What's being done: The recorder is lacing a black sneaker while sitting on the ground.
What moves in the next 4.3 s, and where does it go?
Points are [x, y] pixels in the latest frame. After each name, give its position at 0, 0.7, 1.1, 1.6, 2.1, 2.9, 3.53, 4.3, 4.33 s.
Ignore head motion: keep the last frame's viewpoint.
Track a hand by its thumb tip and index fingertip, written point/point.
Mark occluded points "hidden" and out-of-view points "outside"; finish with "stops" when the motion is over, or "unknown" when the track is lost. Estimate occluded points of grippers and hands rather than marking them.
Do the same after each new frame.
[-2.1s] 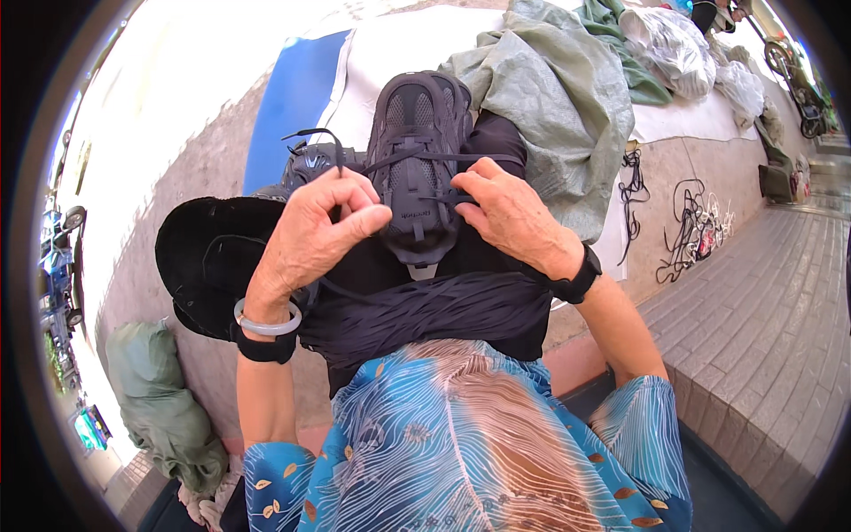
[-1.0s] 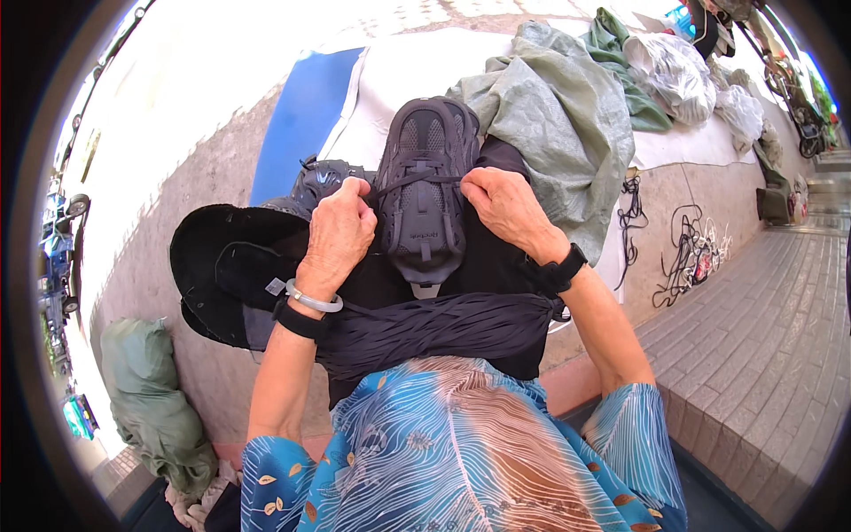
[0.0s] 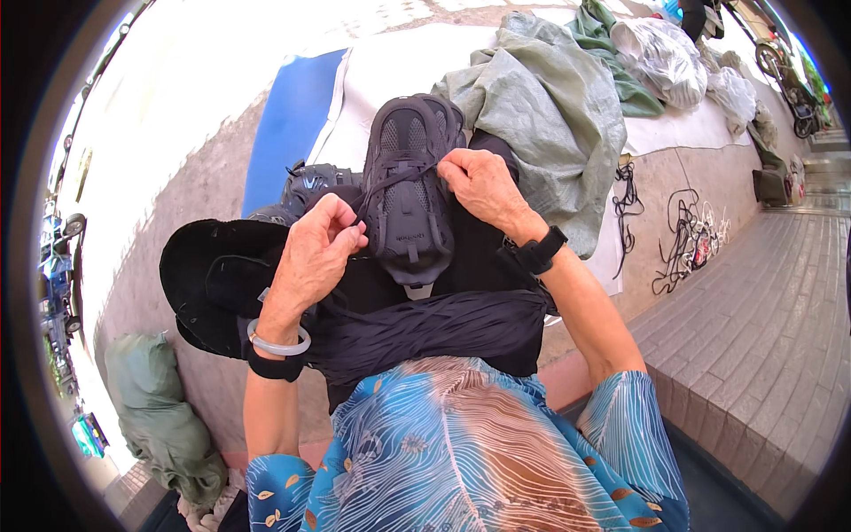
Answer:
left hand: [356, 225]/[352, 227] [368, 197]/[362, 196] [366, 180]/[361, 181] [367, 173]/[363, 174] [379, 175]/[370, 178] [384, 198]/[380, 175] stops
right hand: [443, 166]/[448, 172] [438, 175]/[448, 178] [436, 172]/[442, 170] [438, 172]/[444, 173] [435, 193]/[448, 169] [447, 192]/[440, 175] [431, 189]/[428, 179] [390, 219]/[397, 215] [388, 219]/[393, 214]

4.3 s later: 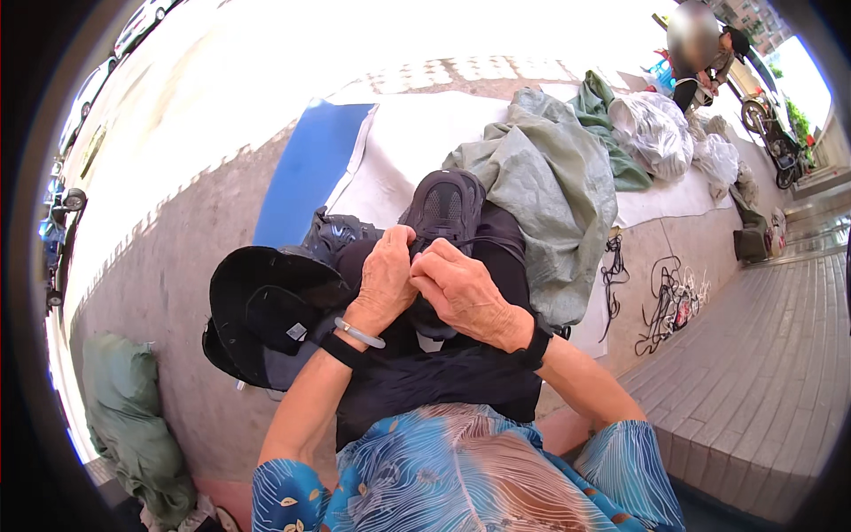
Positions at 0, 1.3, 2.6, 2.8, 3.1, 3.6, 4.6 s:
black flat shoelace: [428, 239] [447, 343] [427, 340] [449, 309] [462, 289] [459, 266] [451, 277]
left hand: [416, 257]/[409, 237] [451, 265]/[469, 285] [433, 276]/[446, 292] [466, 325]/[466, 344] [446, 304]/[432, 326] [416, 231]/[408, 232] [417, 251]/[414, 258]
right hand: [424, 276]/[429, 273] [475, 489]/[471, 481] [457, 402]/[453, 400] [474, 311]/[450, 329] [462, 283]/[448, 293] [451, 294]/[438, 306] [435, 333]/[441, 338]

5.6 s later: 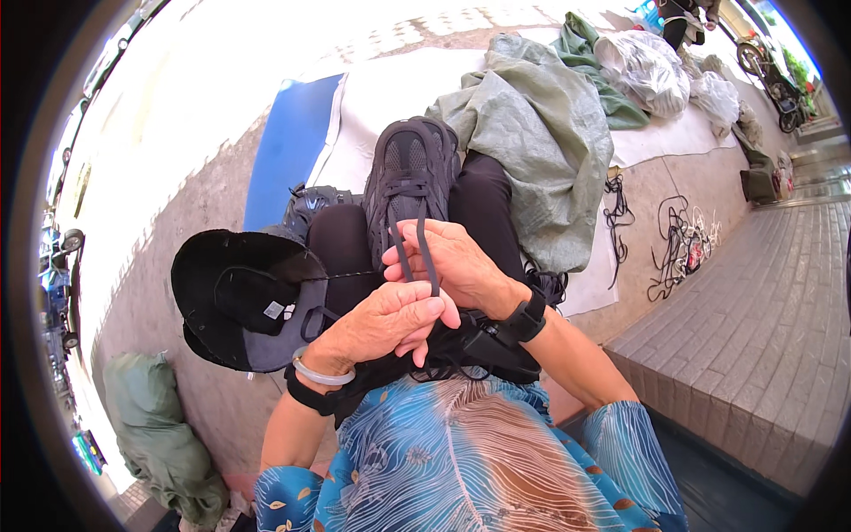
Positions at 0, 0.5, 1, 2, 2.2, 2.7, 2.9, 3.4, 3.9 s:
black flat shoelace: [422, 233] [416, 200] stops
left hand: [440, 297]/[448, 324] [156, 277]/[172, 289] unknown
right hand: [412, 225]/[397, 244] [510, 209]/[510, 223] [551, 191]/[548, 198] [477, 256]/[472, 248] [501, 248]/[502, 239] [474, 268]/[473, 259] [498, 255]/[497, 250] [476, 265]/[474, 258] [474, 261]/[470, 253]

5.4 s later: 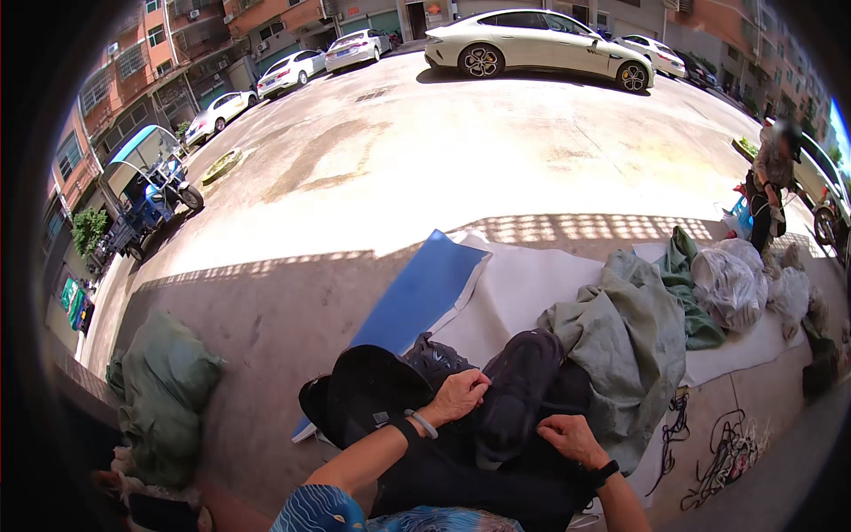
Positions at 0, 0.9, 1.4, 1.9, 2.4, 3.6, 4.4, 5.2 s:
right hand: [541, 431]/[541, 427] [543, 428]/[543, 424] [544, 426]/[544, 423] [543, 426]/[544, 424] [544, 426]/[544, 423] [642, 390]/[566, 388] [631, 372]/[584, 427] [618, 381]/[579, 431]

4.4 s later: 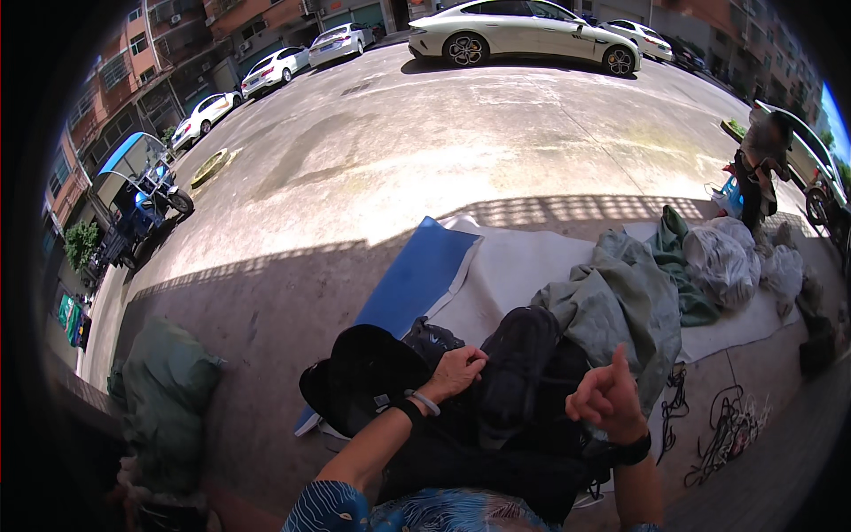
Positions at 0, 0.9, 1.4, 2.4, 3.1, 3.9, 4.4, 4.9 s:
right hand: [627, 343]/[584, 399] [615, 351]/[580, 403] [579, 393]/[568, 400] [599, 378]/[570, 399] [642, 345]/[590, 385] stops

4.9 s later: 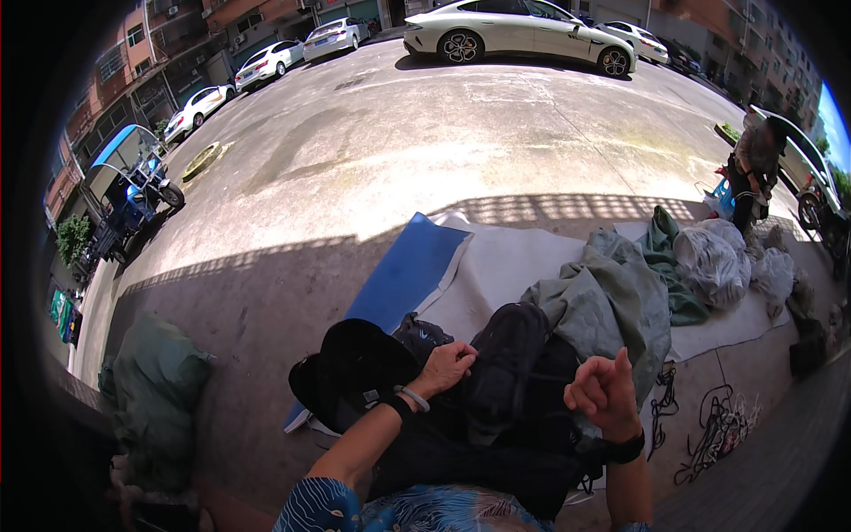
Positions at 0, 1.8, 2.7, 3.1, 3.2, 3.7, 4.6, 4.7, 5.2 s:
right hand: [628, 345]/[580, 380] [621, 346]/[579, 378] [621, 348]/[580, 380] [618, 348]/[578, 379] [617, 347]/[577, 377] stops

